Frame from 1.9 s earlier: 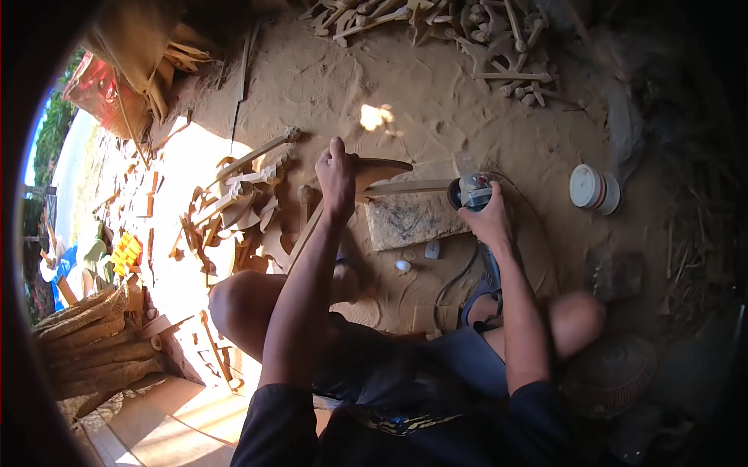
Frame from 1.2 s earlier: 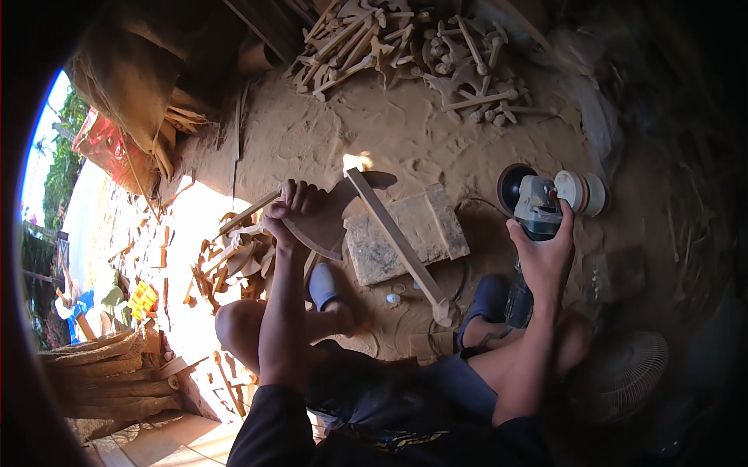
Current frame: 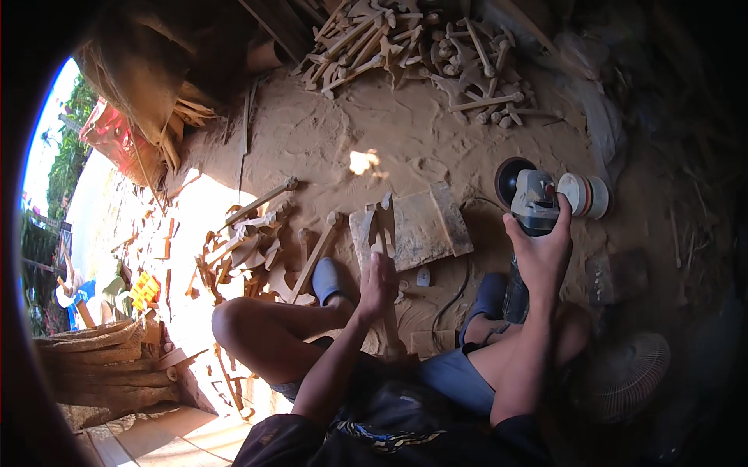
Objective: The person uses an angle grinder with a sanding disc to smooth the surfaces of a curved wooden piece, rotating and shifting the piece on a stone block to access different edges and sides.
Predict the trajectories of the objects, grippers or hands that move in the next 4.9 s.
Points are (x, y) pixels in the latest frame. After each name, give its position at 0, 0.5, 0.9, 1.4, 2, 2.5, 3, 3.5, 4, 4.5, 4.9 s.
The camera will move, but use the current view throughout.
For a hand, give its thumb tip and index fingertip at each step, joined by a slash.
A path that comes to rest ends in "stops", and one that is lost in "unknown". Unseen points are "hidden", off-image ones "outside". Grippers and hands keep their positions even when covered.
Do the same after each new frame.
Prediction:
angle grinder with sanding disc: (535, 211) (424, 256) (413, 258) (408, 247) (437, 209) (441, 225) (429, 237) stops
wooden axe with curved blade: (379, 243) (384, 262) (388, 260) (386, 256) (368, 237) (356, 246) (361, 250) stops
left hand: (374, 253)/(388, 273) (399, 274)/(399, 280) (402, 276)/(402, 280) (402, 276)/(402, 279) (381, 253)/(377, 239) (352, 248)/(349, 253) stops
right hand: (509, 217)/(554, 190) (414, 276)/(438, 228) (408, 279)/(426, 232) (402, 266)/(422, 220) (420, 228)/(455, 184) (424, 246)/(458, 201) (419, 255)/(448, 209) stops

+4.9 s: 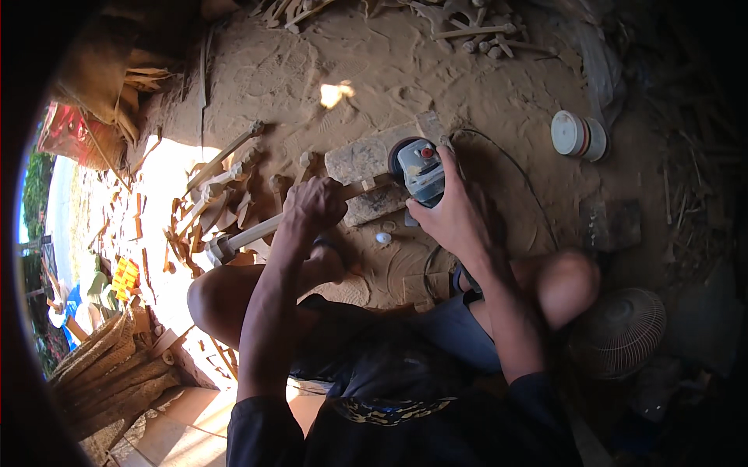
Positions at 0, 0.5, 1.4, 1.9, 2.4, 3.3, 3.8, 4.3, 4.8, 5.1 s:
angle grinder with sanding disc: (423, 176) (425, 178) (451, 165) (501, 154) (505, 155) (406, 214) (396, 212) (377, 194) (400, 218) (395, 213)
wooden axe with curved blade: (346, 190) (345, 190) (330, 173) (288, 122) (306, 160) (330, 176) stops
left hand: (335, 194)/(332, 199) (330, 194)/(330, 194) (318, 175)/(323, 164) (309, 146)/(302, 147) (283, 106)/(294, 106) (277, 117)/(296, 132) stops
right hand: (417, 203)/(444, 149) (416, 205)/(444, 151) (433, 187)/(470, 136) (479, 173)/(523, 131) (481, 173)/(528, 131) (397, 239)/(414, 175) (391, 236)/(404, 176) (375, 217)/(386, 156) (398, 241)/(407, 180) (396, 238)/(405, 176)

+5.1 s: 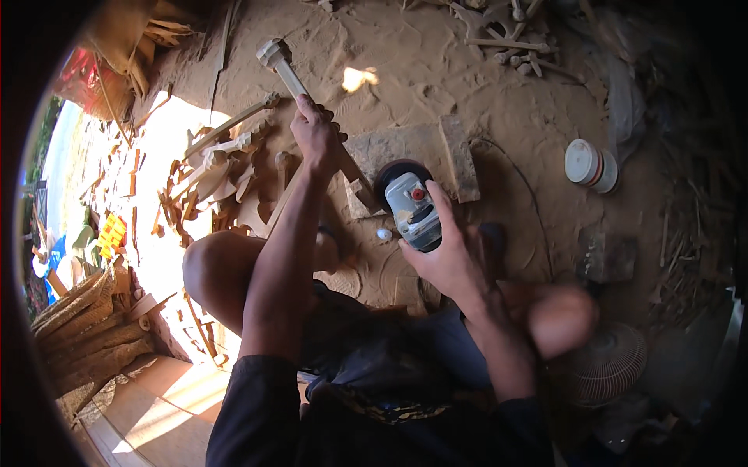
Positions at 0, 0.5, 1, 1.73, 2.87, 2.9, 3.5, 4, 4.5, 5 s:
angle grinder with sanding disc: (414, 216) (397, 191) (443, 230) (561, 189) (453, 177) (452, 178) (453, 190) (474, 191) (552, 201) (611, 244)
wooden axe with curved blade: (347, 163) (347, 158) (345, 159) (371, 103) (367, 100) (367, 101) (365, 110) (365, 109) (404, 95) (437, 84)
left hand: (299, 94)/(319, 114) (306, 96)/(327, 115) (299, 94)/(318, 113) (371, 112)/(368, 103) (353, 103)/(356, 93) (353, 104)/(356, 94) (341, 108)/(348, 93) (340, 109)/(343, 90) (410, 112)/(393, 54) (444, 143)/(437, 127)
right hand: (410, 241)/(431, 180) (390, 215)/(413, 154) (429, 255)/(457, 198) (536, 193)/(580, 170) (435, 175)/(448, 147) (435, 176)/(447, 148) (437, 180)/(453, 166) (455, 186)/(486, 176) (550, 180)/(571, 177) (633, 231)/(629, 224)

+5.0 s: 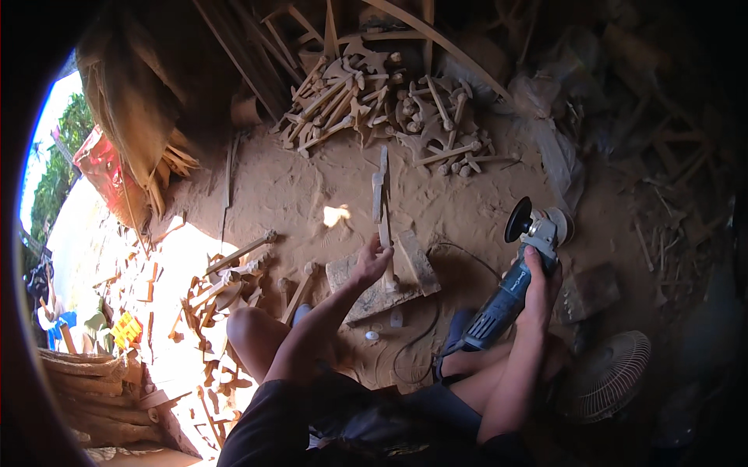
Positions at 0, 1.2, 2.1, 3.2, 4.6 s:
angle grinder with sanding disc: (524, 266) (518, 279) (498, 290) (429, 335) (430, 316)
wooden axe with curved blade: (383, 210) (376, 275) (393, 274) (408, 281) (405, 280)
left hand: (396, 251)/(391, 241) (376, 295)/(385, 296) (376, 308)/(373, 302) (386, 310)/(388, 291) (384, 306)/(386, 289)
right hand: (532, 245)/(538, 244) (526, 252)/(535, 250) (498, 272)/(497, 269) (427, 348)/(445, 318) (429, 328)/(445, 300)

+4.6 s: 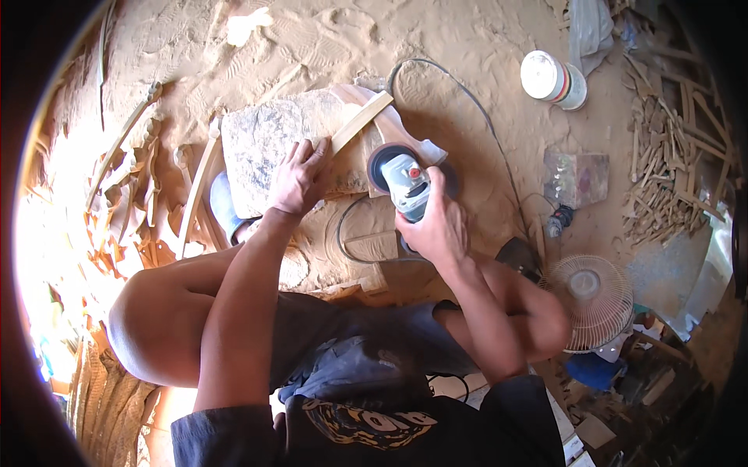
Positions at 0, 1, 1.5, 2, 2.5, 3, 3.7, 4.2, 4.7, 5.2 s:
angle grinder with sanding disc: (407, 191) (418, 187) (415, 163) (414, 149) (411, 147) (407, 144) (430, 132) (445, 216) (399, 225) (399, 219)
right hand: (405, 211)/(433, 168) (412, 209)/(444, 165) (407, 184)/(441, 145) (403, 171)/(439, 132) (402, 170)/(441, 132) (399, 170)/(438, 131) (414, 154)/(459, 123) (420, 224)/(471, 201) (387, 243)/(423, 210) (389, 238)/(424, 204)

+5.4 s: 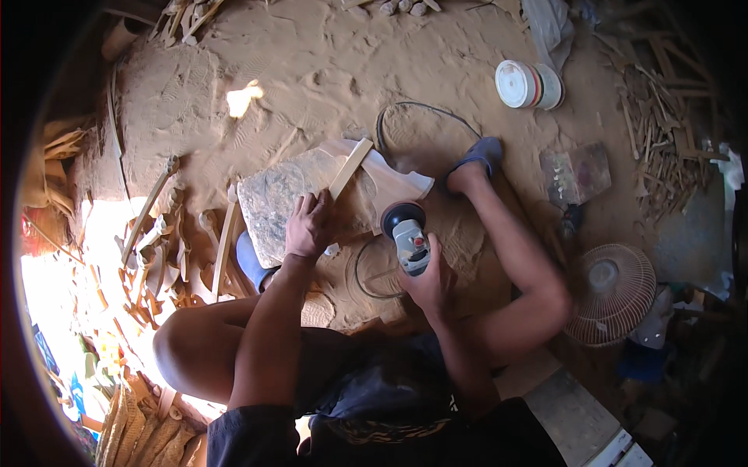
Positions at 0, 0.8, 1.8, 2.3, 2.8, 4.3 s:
angle grinder with sanding disc: (410, 249) (433, 232) (462, 219) (438, 196) (432, 185) (410, 186)
wooden axe with curved blade: (352, 167) (354, 169) (326, 163) stops
left hand: (334, 214)/(329, 191) (335, 215)/(330, 191) (323, 200)/(311, 195) (308, 206)/(302, 198) stops
right hand: (400, 267)/(429, 232) (422, 251)/(451, 213) (443, 219)/(485, 192) (419, 190)/(459, 163) (410, 184)/(447, 150) (383, 184)/(422, 152)

